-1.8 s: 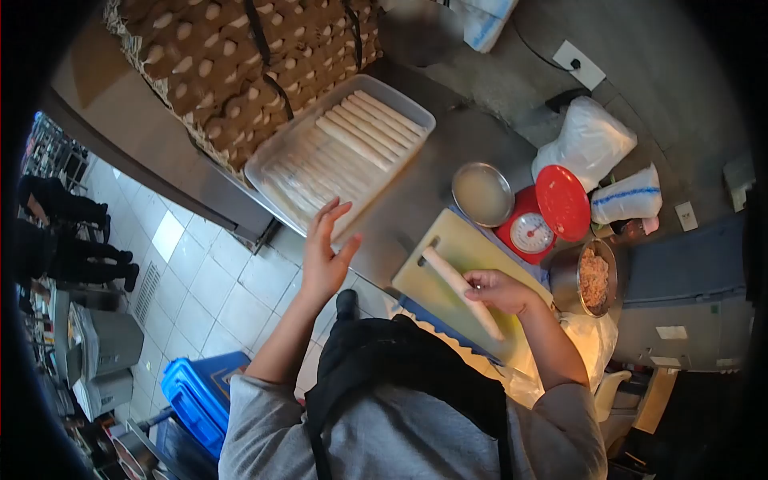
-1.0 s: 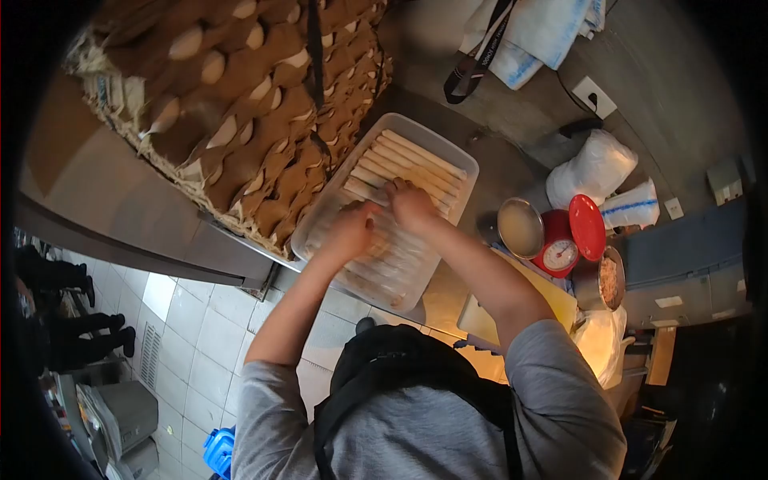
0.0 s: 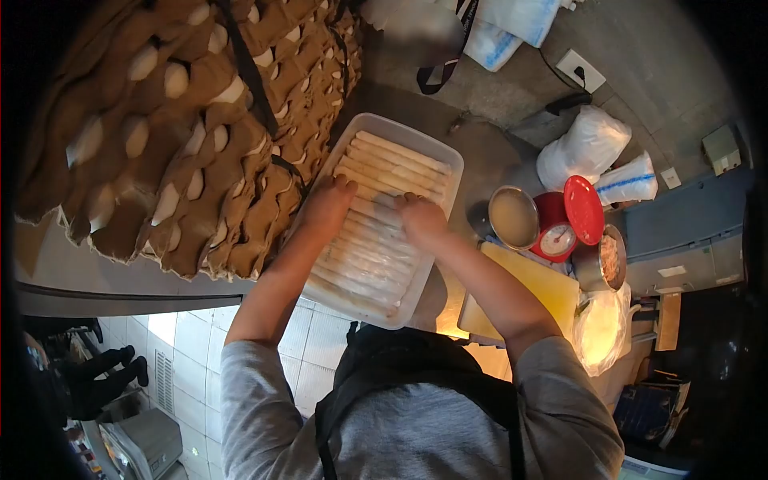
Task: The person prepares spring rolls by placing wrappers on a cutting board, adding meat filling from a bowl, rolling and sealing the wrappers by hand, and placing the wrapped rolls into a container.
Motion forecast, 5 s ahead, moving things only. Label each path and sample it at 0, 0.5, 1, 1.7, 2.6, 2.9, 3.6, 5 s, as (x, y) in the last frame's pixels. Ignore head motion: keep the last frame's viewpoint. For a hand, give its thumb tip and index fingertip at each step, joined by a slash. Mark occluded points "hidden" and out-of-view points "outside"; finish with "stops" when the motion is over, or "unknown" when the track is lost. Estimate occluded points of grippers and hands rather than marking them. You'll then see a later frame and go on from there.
left hand: (337, 203)/(346, 192) (346, 279)/(353, 262) (346, 265)/(347, 260) (311, 262)/(316, 262) (527, 317)/(534, 301) (575, 341)/(580, 330) (588, 323)/(590, 320) (602, 328)/(610, 308)
right hand: (407, 224)/(403, 208) (367, 241)/(351, 227) (387, 249)/(377, 238) (383, 298)/(376, 292) (596, 319)/(597, 313) (587, 335)/(593, 330) (599, 329)/(594, 330) (615, 328)/(613, 330)

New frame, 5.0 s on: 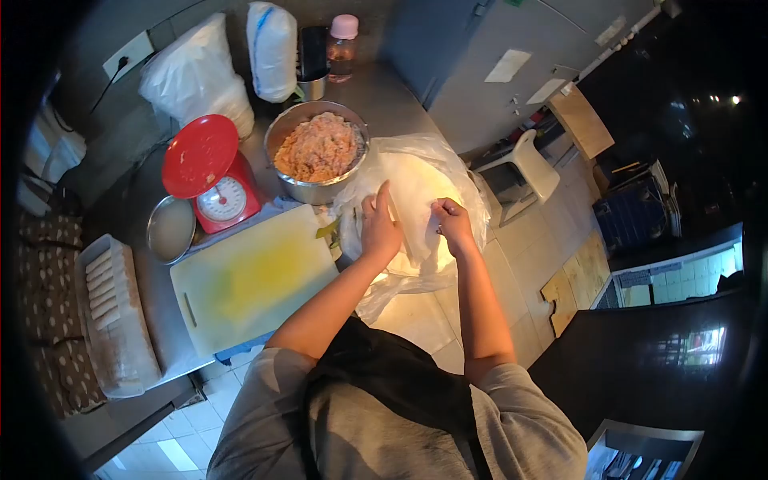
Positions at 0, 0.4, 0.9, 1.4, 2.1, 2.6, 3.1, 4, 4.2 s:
round spring roll wrapper: (416, 206) (529, 230) (306, 265) (252, 282) stops
portion of meat filling: hidden hidden hidden hidden hidden hidden (324, 177) (270, 114) (210, 136)
left hand: (399, 222)/(389, 190) (386, 227)/(391, 205) (246, 270)/(249, 259) (210, 299)/(192, 275) (255, 242)/(249, 223) (291, 172)/(273, 161) (288, 172)/(271, 163) (261, 263)/(242, 242) (244, 291)/(226, 266)
right hand: (433, 204)/(431, 208) (564, 217)/(561, 212) (359, 216)/(346, 202) (306, 267)/(309, 258) (329, 146)/(325, 140) (316, 173)/(315, 175) (298, 176)/(299, 178) (246, 105)/(239, 96) (199, 152)/(187, 140)

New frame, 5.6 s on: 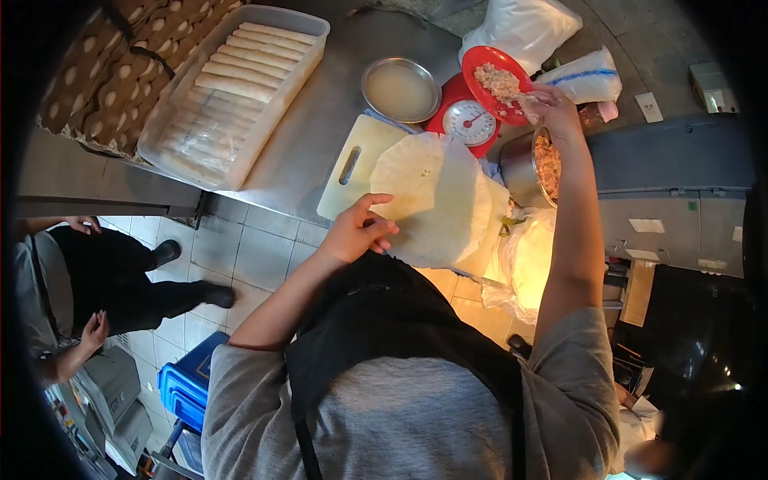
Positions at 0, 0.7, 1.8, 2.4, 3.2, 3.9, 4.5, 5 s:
portion of meat filling: (498, 83) (498, 83) (492, 82) (496, 105) (431, 207) (444, 212) (431, 209) (426, 202)
left hand: (389, 222)/(389, 200) (393, 225)/(393, 204) (395, 226)/(395, 205) (398, 213)/(401, 192) (432, 213)/(449, 192) (440, 224)/(459, 200) (409, 209)/(428, 190) (395, 205)/(412, 180)
right hand: (528, 99)/(530, 88) (570, 172)/(568, 167) (500, 90)/(507, 69) (502, 109)/(492, 90) (454, 219)/(454, 209) (452, 226)/(462, 204) (451, 231)/(461, 207) (470, 211)/(466, 195)

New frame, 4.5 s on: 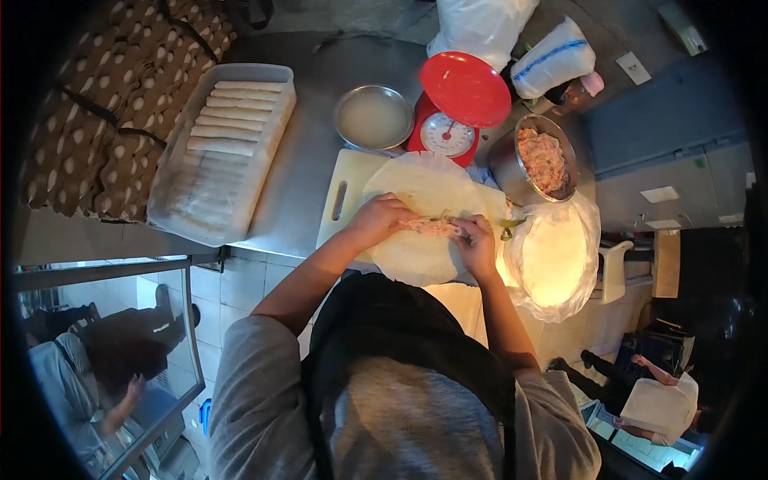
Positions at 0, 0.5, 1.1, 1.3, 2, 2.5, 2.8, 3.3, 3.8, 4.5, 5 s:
portion of meat filling: (430, 226) (421, 221) (413, 220) (412, 218) (425, 222) (429, 222) (437, 222) (426, 219) (425, 218) (427, 225) (427, 224)
left hand: (403, 232)/(418, 210) (386, 231)/(397, 204) (389, 223)/(399, 203) (380, 222)/(386, 205) (409, 233)/(415, 220) (432, 236)/(432, 227) (432, 232)/(434, 224) (444, 237)/(447, 231) (456, 240)/(458, 234) (393, 228)/(405, 209) (389, 230)/(401, 204)
right hand: (449, 245)/(455, 220) (459, 225)/(451, 210) (404, 223)/(405, 218) (394, 218)/(395, 213) (429, 233)/(434, 223) (445, 235)/(446, 228) (452, 239)/(454, 229) (457, 244)/(459, 226) (464, 246)/(470, 232) (461, 244)/(466, 227) (467, 242)/(472, 224)

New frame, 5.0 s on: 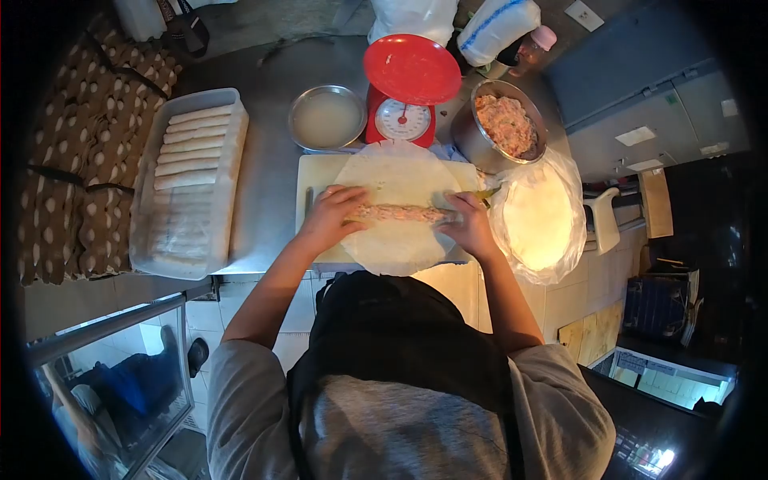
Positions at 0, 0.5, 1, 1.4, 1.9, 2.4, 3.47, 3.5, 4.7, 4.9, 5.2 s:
round spring roll wrapper: (397, 208) (397, 208) (397, 208) (397, 208) (398, 208) (396, 189) (396, 195) (395, 195) (390, 208) (394, 209) (395, 212)
left hand: (363, 226)/(369, 198) (430, 224)/(433, 206) (444, 223)/(449, 209) (357, 220)/(361, 201) (346, 216)/(349, 199) (398, 228)/(409, 208) (367, 227)/(368, 210) (367, 228)/(368, 211) (369, 247)/(371, 229) (398, 199)/(398, 188) (396, 181)/(395, 182)
right hand: (443, 222)/(444, 203) (441, 218)/(443, 210) (456, 222)/(460, 208) (457, 224)/(460, 207) (437, 265)/(432, 253) (432, 185)/(435, 180) (387, 226)/(383, 210) (387, 226)/(384, 211) (423, 240)/(414, 223) (424, 239)/(416, 223) (408, 242)/(401, 225)

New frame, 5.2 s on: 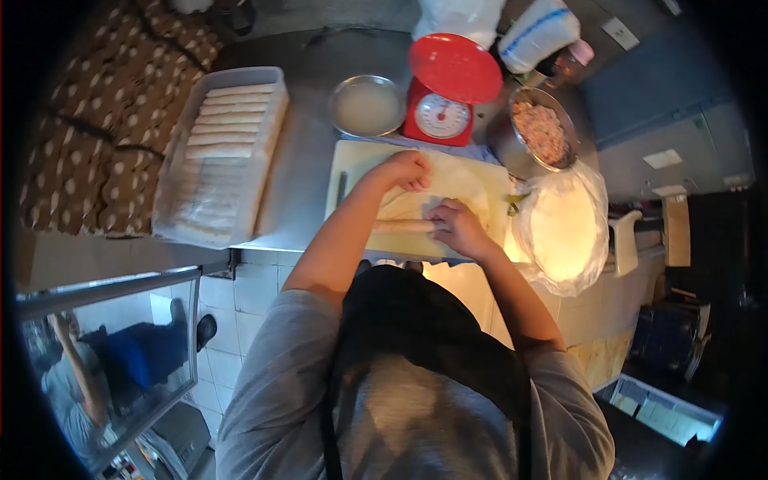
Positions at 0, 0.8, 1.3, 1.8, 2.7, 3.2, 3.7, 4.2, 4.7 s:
round spring roll wrapper: (426, 206) (436, 206) (431, 209) (427, 207) (425, 194) (425, 183) (425, 175) (427, 165) (424, 199)
left hand: (430, 176)/(428, 176) (434, 164)/(428, 167) (430, 165)/(426, 167) (389, 237)/(389, 220) (423, 242)/(426, 203) (415, 211)/(425, 190) (372, 175)/(379, 167) (418, 182)/(423, 160) (412, 214)/(417, 191)
right hand: (436, 236)/(432, 219) (388, 239)/(387, 224) (460, 240)/(459, 224) (468, 240)/(469, 223) (445, 244)/(447, 203) (453, 222)/(446, 196) (478, 176)/(475, 169) (439, 181)/(434, 159) (442, 210)/(437, 194)

